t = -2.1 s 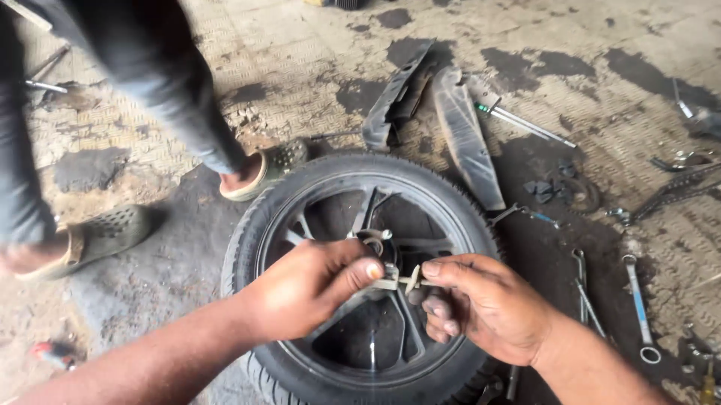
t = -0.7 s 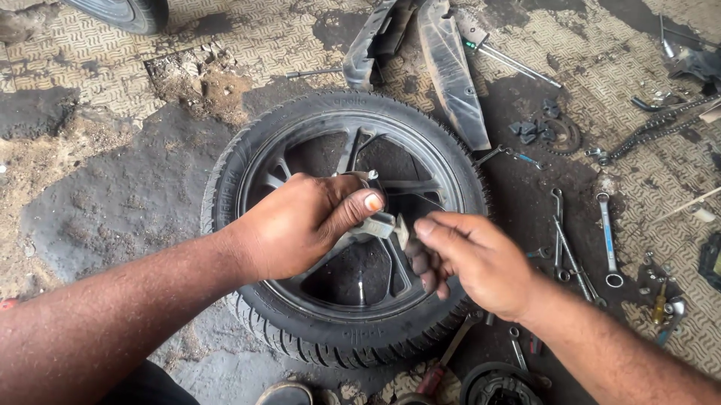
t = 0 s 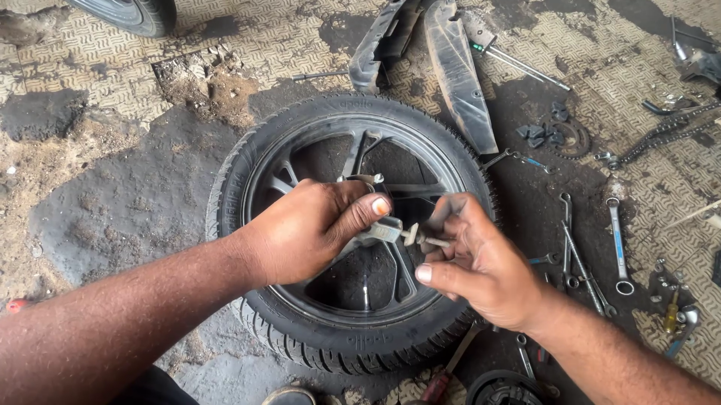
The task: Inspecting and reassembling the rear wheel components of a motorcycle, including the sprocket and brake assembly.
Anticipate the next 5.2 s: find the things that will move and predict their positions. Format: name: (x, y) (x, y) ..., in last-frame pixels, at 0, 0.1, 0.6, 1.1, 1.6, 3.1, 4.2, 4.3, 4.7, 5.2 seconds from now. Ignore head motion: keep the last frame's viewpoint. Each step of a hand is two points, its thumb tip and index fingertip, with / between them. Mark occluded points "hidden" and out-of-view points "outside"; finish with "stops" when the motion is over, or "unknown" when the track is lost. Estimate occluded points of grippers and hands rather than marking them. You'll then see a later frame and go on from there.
metal chain adjuster with threaded stud: (394, 233) (394, 234) (393, 241) (390, 238) (390, 239) (387, 238) (383, 238) (384, 238) stops
left hand: (386, 203)/(369, 225) (384, 206)/(368, 225) (386, 212)/(363, 230) (382, 208)/(368, 228) (382, 210)/(368, 227) (374, 206)/(365, 224) (371, 205)/(357, 230) (369, 206)/(356, 232) (372, 210)/(363, 224) (373, 212)/(364, 222)
right hand: (423, 266)/(428, 227) (433, 257)/(428, 228) (421, 253)/(414, 264) (419, 257)/(423, 230) (426, 253)/(420, 250) (418, 268)/(417, 231) (410, 264)/(416, 232) (423, 254)/(414, 236) (413, 253)/(406, 261) (427, 244)/(416, 264)

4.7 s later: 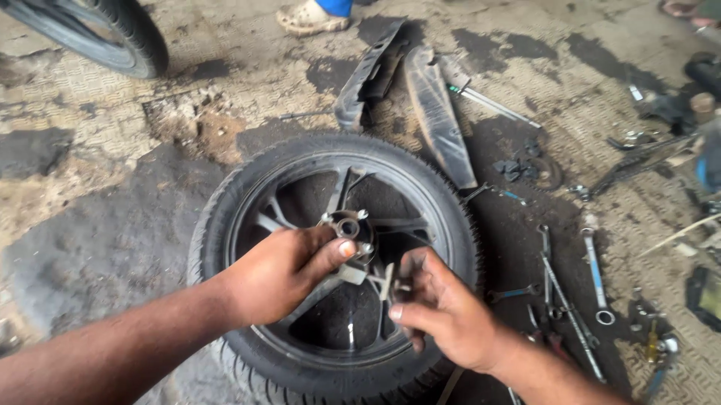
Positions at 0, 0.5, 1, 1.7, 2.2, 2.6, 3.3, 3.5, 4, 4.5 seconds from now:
metal chain adjuster with threaded stud: (367, 277) (368, 280) (371, 272) (369, 272) (362, 274) (365, 298) (661, 192) (683, 176) (680, 182) (679, 191)
left hand: (356, 248)/(349, 260) (357, 250)/(350, 258) (356, 243)/(350, 259) (357, 242)/(354, 255) (347, 231)/(351, 250) (361, 248)/(356, 255) (382, 261)/(369, 226) (389, 221)/(375, 187) (378, 226)/(358, 212) (369, 237)/(355, 212)
right hand: (398, 288)/(391, 296) (412, 279)/(401, 298) (404, 297)/(404, 279) (413, 276)/(402, 297) (408, 288)/(401, 306) (398, 315)/(389, 329) (645, 209)/(642, 212) (665, 194)/(661, 197) (655, 200)/(650, 202) (655, 208)/(647, 208)

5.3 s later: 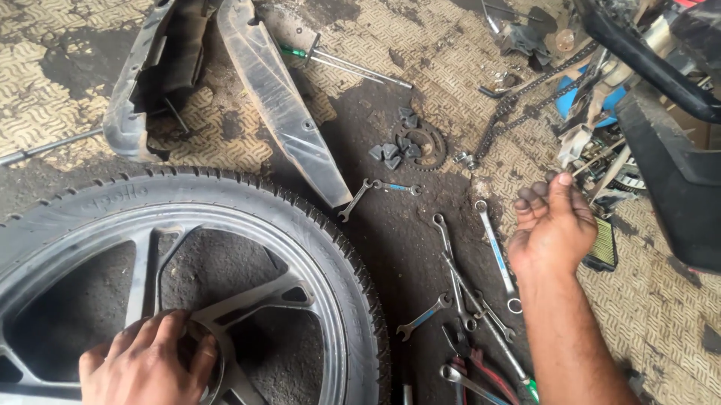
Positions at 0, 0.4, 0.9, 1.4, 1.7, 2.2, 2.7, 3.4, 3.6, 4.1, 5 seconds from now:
metal chain adjuster with threaded stud: (572, 147) (574, 143) (568, 139) (575, 133) (572, 131) (581, 139) (589, 147) stops
metal chain adjuster with threaded stud: hidden hidden hidden hidden hidden hidden hidden (460, 336) outside outside outside
left hand: (210, 342)/(178, 310) (211, 346)/(176, 315) (210, 343)/(177, 315) (209, 345)/(180, 310) (209, 350)/(177, 318) (199, 338)/(181, 317) (199, 329)/(176, 320) (195, 392)/(169, 316) outside outside outside
right hand: (568, 175)/(556, 180) (568, 164)/(555, 169) (569, 147)/(558, 150) (576, 138)/(579, 142) (574, 142)/(586, 138) (568, 153)/(579, 152) (706, 249)/(696, 242) (504, 387)/(485, 388) outside outside outside

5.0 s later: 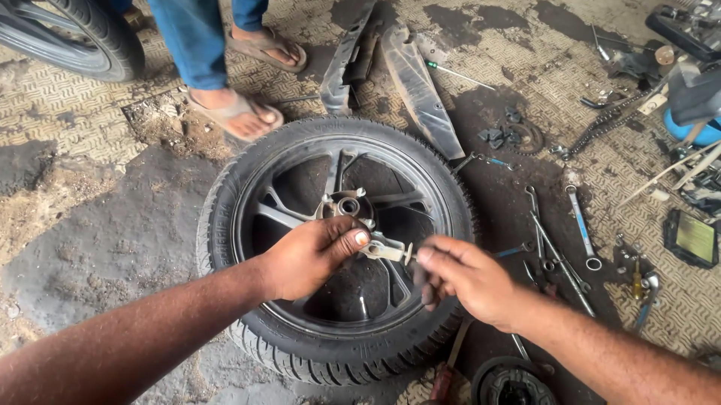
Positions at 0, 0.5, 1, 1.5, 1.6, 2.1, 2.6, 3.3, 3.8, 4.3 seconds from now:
right hand: (427, 249)/(418, 269) (425, 254)/(417, 257) (425, 275)/(425, 244) (419, 275)/(424, 238) (429, 250)/(421, 255) (427, 276)/(426, 250) (422, 280)/(422, 260) (424, 266)/(426, 260) (428, 256)/(421, 276) (424, 256)/(422, 265)

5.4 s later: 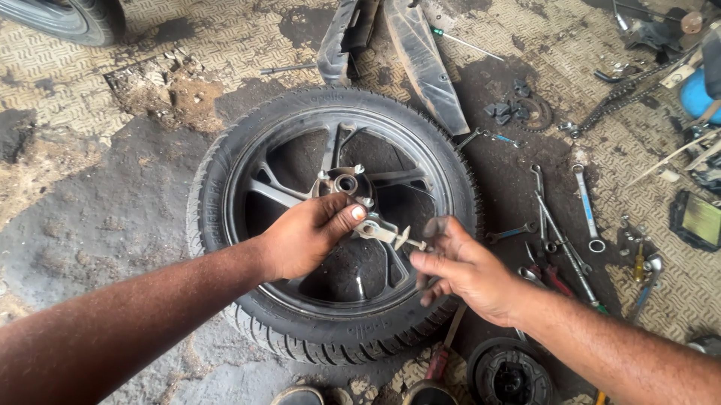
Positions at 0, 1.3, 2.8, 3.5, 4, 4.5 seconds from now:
metal chain adjuster with threaded stud: (385, 234) (385, 234) (420, 234) outside outside outside
left hand: (360, 214)/(362, 211) (365, 211)/(368, 222) (397, 218)/(386, 228) (347, 220)/(346, 194) unknown
right hand: (417, 254)/(420, 235) (421, 255)/(420, 247) (455, 247)/(452, 258) outside outside outside

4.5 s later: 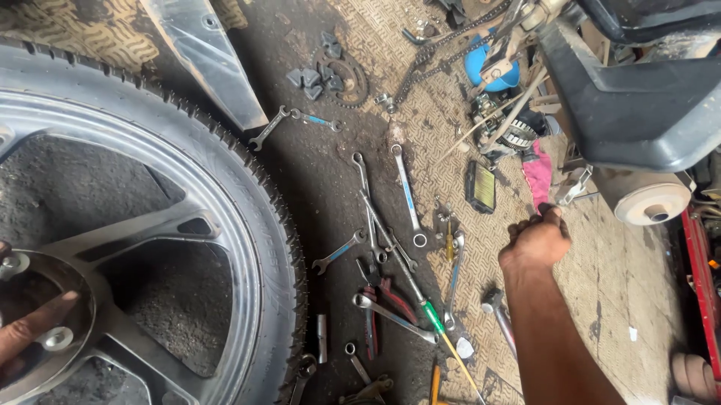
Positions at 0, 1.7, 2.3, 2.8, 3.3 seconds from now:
right hand: (557, 208)/(542, 209) (605, 196)/(571, 201) (573, 188)/(565, 191) (576, 194)/(557, 194) (519, 228)/(499, 238)

